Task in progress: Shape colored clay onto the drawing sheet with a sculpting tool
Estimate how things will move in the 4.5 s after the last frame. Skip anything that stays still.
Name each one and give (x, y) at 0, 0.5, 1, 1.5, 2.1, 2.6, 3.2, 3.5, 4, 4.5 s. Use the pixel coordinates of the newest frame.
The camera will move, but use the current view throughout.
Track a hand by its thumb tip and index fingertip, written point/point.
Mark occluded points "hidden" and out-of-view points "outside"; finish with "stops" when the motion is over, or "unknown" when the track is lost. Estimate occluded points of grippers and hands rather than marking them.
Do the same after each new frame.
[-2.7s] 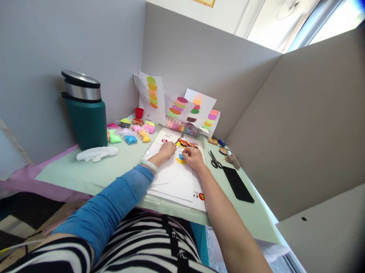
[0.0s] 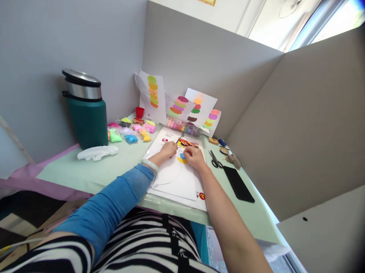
metal fork: (179, 140) (179, 140) (179, 140) (179, 140) (179, 140) (179, 140) (188, 140) (191, 146) (194, 147) (210, 146)
left hand: (176, 146)/(177, 149) (176, 146)/(177, 149) (176, 146)/(177, 149) (176, 146)/(177, 149) (177, 145)/(177, 149) (176, 146)/(177, 149) (180, 146)/(181, 150) (186, 151)/(185, 156) (190, 146)/(188, 157) (178, 149)/(179, 150)
right hand: (187, 153)/(184, 155) (186, 154)/(184, 155) (186, 155)/(184, 156) (185, 156)/(183, 157) (185, 157)/(183, 158) (189, 150)/(187, 152) (201, 146)/(204, 138) (195, 147)/(196, 139) (195, 146)/(194, 145) (199, 144)/(196, 147)

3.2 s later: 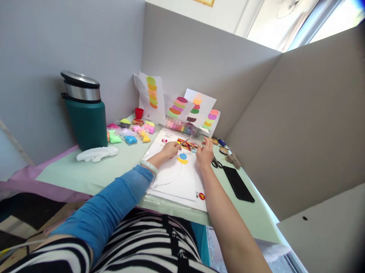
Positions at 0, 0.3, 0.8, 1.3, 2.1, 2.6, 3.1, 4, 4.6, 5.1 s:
metal fork: (187, 140) (190, 146) (193, 147) (210, 146) (185, 154) (195, 143) (200, 143) (195, 143) stops
left hand: (179, 147)/(181, 150) (185, 152)/(185, 156) (189, 147)/(187, 157) (177, 149)/(178, 151) (178, 146)/(184, 132) (182, 151)/(181, 153) (172, 152)/(176, 151) stops
right hand: (200, 146)/(203, 138) (194, 147)/(195, 140) (194, 146)/(194, 146) (199, 144)/(196, 147) (179, 151)/(185, 163) (184, 143)/(182, 146) (196, 146)/(194, 151) (188, 148)/(185, 154) (188, 147)/(185, 152) (187, 146)/(185, 150)

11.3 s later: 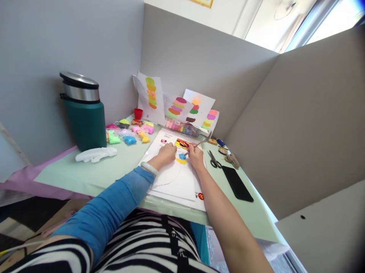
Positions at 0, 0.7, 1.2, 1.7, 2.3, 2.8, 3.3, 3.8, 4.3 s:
metal fork: (199, 143) (196, 145) (191, 141) (195, 147) (198, 147) (200, 149) stops
left hand: (172, 153)/(175, 152) (185, 150)/(183, 155) (178, 142)/(177, 148) (187, 145)/(184, 154) (183, 146)/(183, 151) (175, 150)/(176, 151) stops
right hand: (191, 145)/(187, 151) (191, 142)/(187, 147) (197, 143)/(201, 139) unknown

